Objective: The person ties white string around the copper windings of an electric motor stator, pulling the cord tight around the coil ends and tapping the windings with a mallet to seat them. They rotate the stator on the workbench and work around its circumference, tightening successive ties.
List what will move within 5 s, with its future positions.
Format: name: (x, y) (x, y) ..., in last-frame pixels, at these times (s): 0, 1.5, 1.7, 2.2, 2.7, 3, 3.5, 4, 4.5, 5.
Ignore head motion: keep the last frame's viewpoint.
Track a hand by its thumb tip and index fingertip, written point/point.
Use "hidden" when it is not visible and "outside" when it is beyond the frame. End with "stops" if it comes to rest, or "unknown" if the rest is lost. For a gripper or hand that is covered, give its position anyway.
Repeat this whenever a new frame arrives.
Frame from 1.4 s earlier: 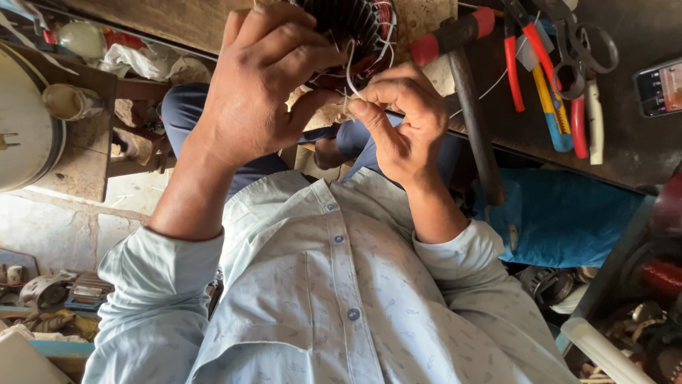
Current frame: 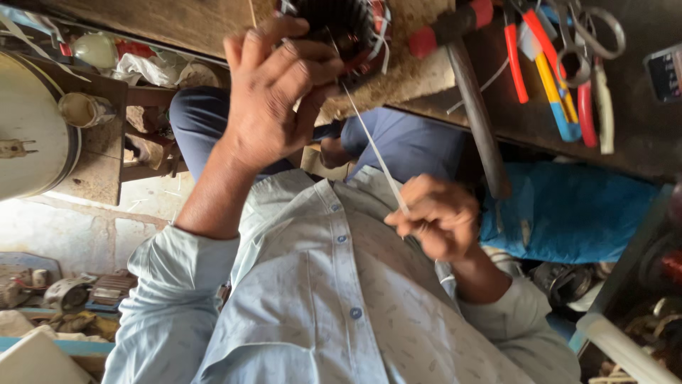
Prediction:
red-tipped mallet: (460, 66) (460, 66) (460, 66) (517, 133) (458, 78) (441, 39) (415, 76) (408, 66) (440, 33) (455, 48)
white string: (378, 155) (403, 153) (342, 89) (369, 132) (377, 149) (376, 148) (375, 155) (365, 154) (357, 137) (336, 88)
left hand: (330, 93)/(333, 66) (369, 147)/(366, 123) (379, 159)/(372, 136) (384, 163)/(391, 145) (384, 172)/(394, 155) (378, 170)/(390, 159) (367, 185)/(381, 174) (356, 182)/(371, 171) (341, 175)/(356, 162) (352, 156)/(358, 132)
right hand: (396, 208)/(400, 206) (458, 194)/(441, 189) (461, 103)/(493, 72) (526, 137)/(548, 87) (532, 113)/(519, 68) (527, 73)/(494, 38) (490, 110)/(463, 91) (490, 132)/(466, 79) (516, 119)/(500, 59) (480, 96)/(499, 66)

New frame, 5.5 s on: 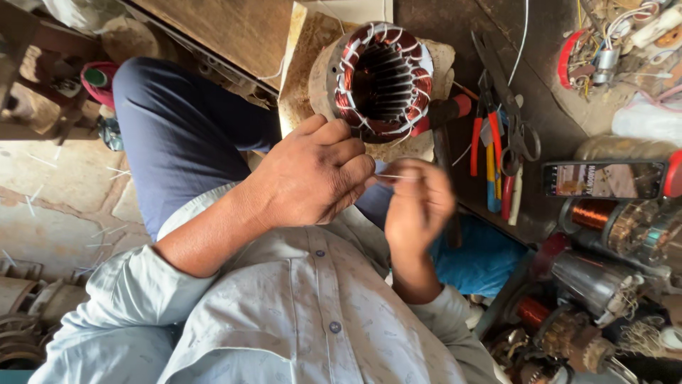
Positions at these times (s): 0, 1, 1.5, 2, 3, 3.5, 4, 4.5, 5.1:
motor stator with copper windings: (373, 83) (373, 83) (373, 83) (373, 83) (373, 83) (373, 83) (373, 83) (390, 104) (361, 78)
white string: (390, 177) (406, 150) (412, 155) (412, 158) (416, 173) (401, 164) (400, 147) (400, 136) (369, 130)
left hand: (368, 191)/(365, 171) (373, 210)/(380, 190) (376, 213)/(384, 191) (361, 227)/(382, 203) (356, 230)/(372, 210) (362, 219)/(373, 192) (372, 192)/(373, 179) (377, 148)/(369, 139) (383, 110)/(359, 110)
right hand: (406, 176)/(407, 167) (418, 84)/(421, 80) (430, 90)/(431, 88) (448, 116)/(441, 104) (438, 130)/(423, 119) (405, 114)/(410, 108) (405, 113)/(403, 110) (473, 115)/(493, 100) (339, 173)/(340, 171)

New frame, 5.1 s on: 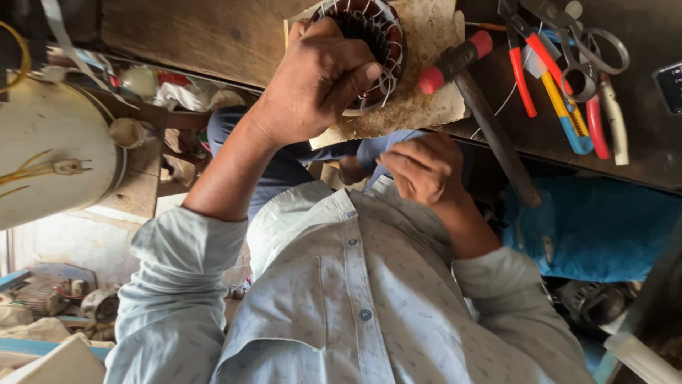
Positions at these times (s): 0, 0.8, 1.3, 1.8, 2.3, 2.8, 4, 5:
motor stator with copper windings: (364, 48) (362, 45) (361, 45) (361, 47) (373, 57) (390, 35) (374, 42) (374, 42)
red-tipped mallet: (471, 96) (471, 96) (471, 96) (471, 96) (471, 96) (471, 96) (471, 96) (581, 89)
white string: (382, 96) (369, 142) (383, 96) (388, 116) (404, 99) (421, 144) (455, 136) (388, 128)
left hand: (387, 69)/(366, 80) (381, 50)/(364, 38) (377, 113)/(371, 79) (388, 117)/(384, 87) (366, 130)/(385, 85) (388, 122)/(379, 55) (412, 105)/(416, 62) (413, 173)/(412, 154)
right hand: (384, 156)/(384, 154) (375, 181)/(382, 180) (388, 81)/(401, 68) (399, 96)/(407, 77) (381, 123)/(414, 102) (424, 162)/(417, 148) (453, 158)/(442, 149) (573, 119)/(595, 91)

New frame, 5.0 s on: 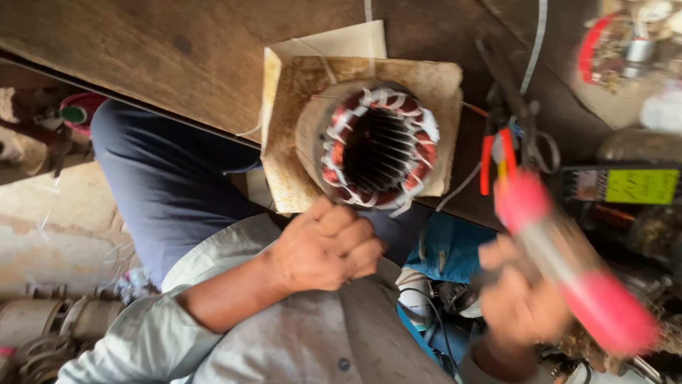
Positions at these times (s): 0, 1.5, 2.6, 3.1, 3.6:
red-tipped mallet: (554, 267) (461, 202) (459, 150) stops
white string: (352, 203) (359, 246) (409, 232) (445, 243) (426, 247)
left hand: (372, 255)/(378, 243) (345, 271)/(361, 272) (383, 254)/(376, 240) (396, 267)/(392, 246) (380, 293)/(397, 267)
right hand: (520, 250)/(540, 232) (489, 249)/(486, 206) (438, 234)/(445, 210) (517, 226)/(534, 223) (437, 200)/(432, 188)

